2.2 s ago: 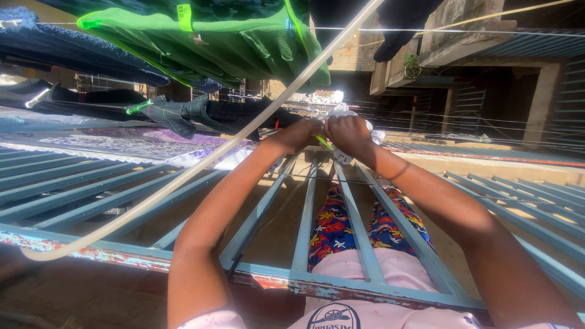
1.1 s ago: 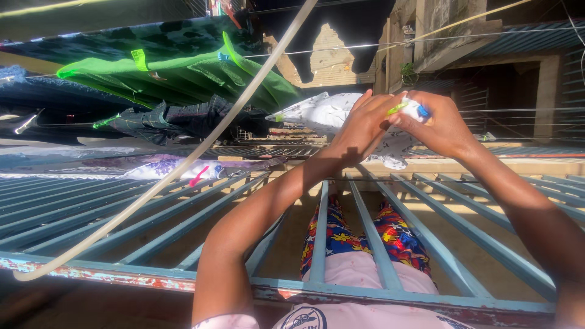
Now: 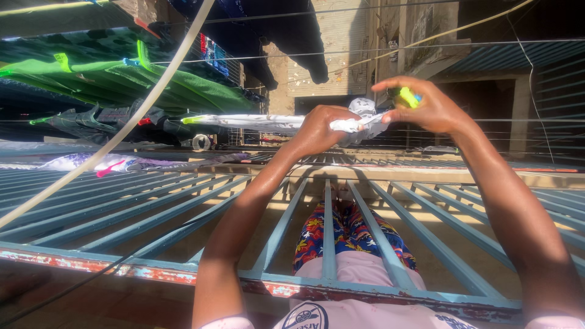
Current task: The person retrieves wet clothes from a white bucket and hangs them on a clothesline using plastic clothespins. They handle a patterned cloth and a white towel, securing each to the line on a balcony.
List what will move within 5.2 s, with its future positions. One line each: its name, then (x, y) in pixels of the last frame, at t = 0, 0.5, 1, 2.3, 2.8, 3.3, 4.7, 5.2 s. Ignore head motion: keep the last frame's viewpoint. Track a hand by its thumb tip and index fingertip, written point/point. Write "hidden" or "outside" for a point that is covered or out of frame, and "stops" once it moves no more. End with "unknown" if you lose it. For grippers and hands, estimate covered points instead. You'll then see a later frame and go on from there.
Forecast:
white patterned sheet: (306, 124) (350, 126) (417, 127) (424, 142) (421, 140) (402, 134) (416, 132) (454, 131)
lime green clothespin: (408, 97) (498, 105) hidden outside (572, 92) (477, 111) hidden (513, 119)
blue clothespin: (418, 98) hidden hidden hidden hidden hidden (504, 119) outside
left hand: (346, 134)/(361, 123) (341, 130)/(345, 108) (347, 119)/(350, 111) outside (584, 139)/outside outside outside outside
right hand: (386, 120)/(384, 96) (478, 113)/(481, 110) outside outside (563, 93)/(562, 97) (469, 113)/(474, 112) (465, 132)/(462, 125) outside

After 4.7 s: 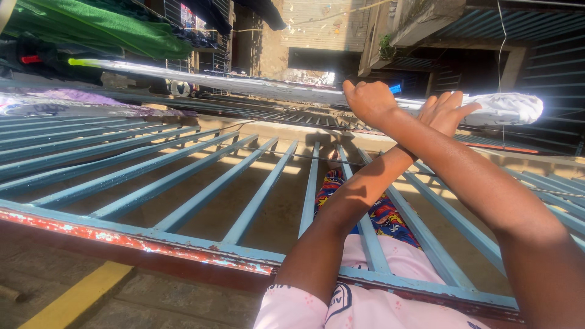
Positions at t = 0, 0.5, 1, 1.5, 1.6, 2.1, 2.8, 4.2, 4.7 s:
white patterned sheet: (311, 94) (336, 96) (363, 98) (378, 99) (376, 97) (393, 98) (475, 104) (467, 108) (473, 105)
blue clothespin: (395, 90) (519, 78) (497, 119) outside outside outside outside outside outside
left hand: (474, 151)/(478, 105) (461, 112)/(476, 103) (453, 109)/(470, 102) (462, 102)/(475, 97) (462, 102)/(476, 97) (515, 103)/(514, 75) outside outside outside
right hand: (359, 100)/(357, 92) (518, 90)/(507, 80) (489, 128)/(486, 116) (579, 150)/(570, 132) (575, 155)/(564, 139) outside outside outside outside

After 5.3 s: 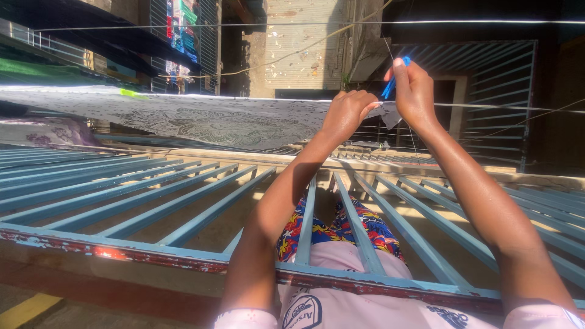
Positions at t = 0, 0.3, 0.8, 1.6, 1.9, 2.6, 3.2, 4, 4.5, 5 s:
white patterned sheet: (206, 119) (203, 116) (203, 114) (211, 112) (207, 115) (207, 112) (242, 107) (196, 118) stops
blue clothespin: (395, 78) (408, 82) (406, 117) (413, 117) (386, 120) (374, 129) (390, 125) (394, 125) (367, 104) (366, 105)
left hand: (378, 107)/(375, 104) (376, 106)/(375, 104) (378, 106)/(380, 100) (385, 97)/(381, 97) (381, 100)/(380, 96) (367, 79)/(381, 72) (397, 75)/(388, 83) (369, 113)/(374, 104) (368, 112)/(367, 99) (355, 118)/(362, 102)
right hand: (398, 61)/(389, 80) (397, 89)/(398, 104) (391, 119)/(392, 123) (400, 111)/(405, 115) (370, 121)/(381, 126) (357, 120)/(359, 130) (375, 120)/(372, 127) (387, 129)/(376, 130) (370, 95)/(381, 92) (366, 120)/(369, 111)

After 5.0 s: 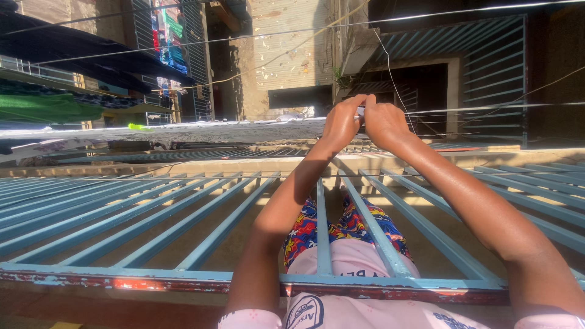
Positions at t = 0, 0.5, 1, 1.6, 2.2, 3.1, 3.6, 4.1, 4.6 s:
left hand: (359, 116)/(365, 100) (358, 109)/(362, 99) (342, 161)/(341, 155) (149, 307)/(128, 295) outside outside outside outside outside
right hand: (371, 118)/(373, 108) (369, 113)/(369, 107) (360, 160)/(357, 150) (187, 290)/(163, 276) outside outside outside outside outside

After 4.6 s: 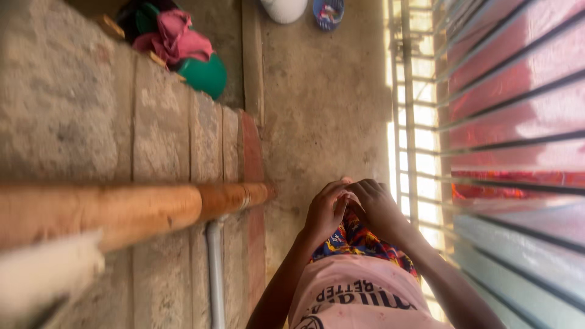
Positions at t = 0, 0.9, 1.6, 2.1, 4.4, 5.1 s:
left hand: (345, 191)/(350, 179) outside (318, 19)/(321, 21) (321, 37)/(324, 36) (275, 13)/(275, 18) outside
right hand: (349, 201)/(346, 187) outside (322, 24)/(321, 29) (333, 37)/(334, 34) (299, 3)/(302, 2) outside

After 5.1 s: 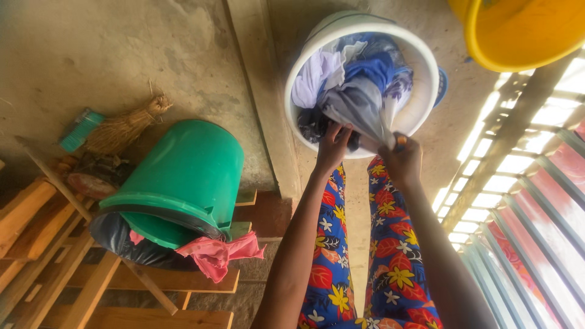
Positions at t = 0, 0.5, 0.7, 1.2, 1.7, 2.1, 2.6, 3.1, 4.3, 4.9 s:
blue and white cloth: (364, 91) (389, 133) (394, 126) (392, 116) (420, 140) (425, 208) outside outside outside outside
bunch of orange and blue clothespins: (401, 141) (446, 233) (430, 226) (415, 186) hidden hidden hidden hidden hidden hidden
left hand: (350, 130)/(348, 121) (331, 110)/(332, 107) (358, 94)/(326, 105) (339, 116)/(324, 115) (404, 200)/(405, 183) (386, 247)/(383, 236) (322, 193)/(349, 198) (349, 217)/(349, 194) (411, 195)/(417, 176) (499, 296)/(515, 252)
right hand: (383, 148)/(384, 144) (411, 229)/(410, 221) (406, 223)/(406, 216) (393, 186)/(426, 152) (366, 156)/(394, 132) (401, 196)/(414, 191) outside outside outside outside

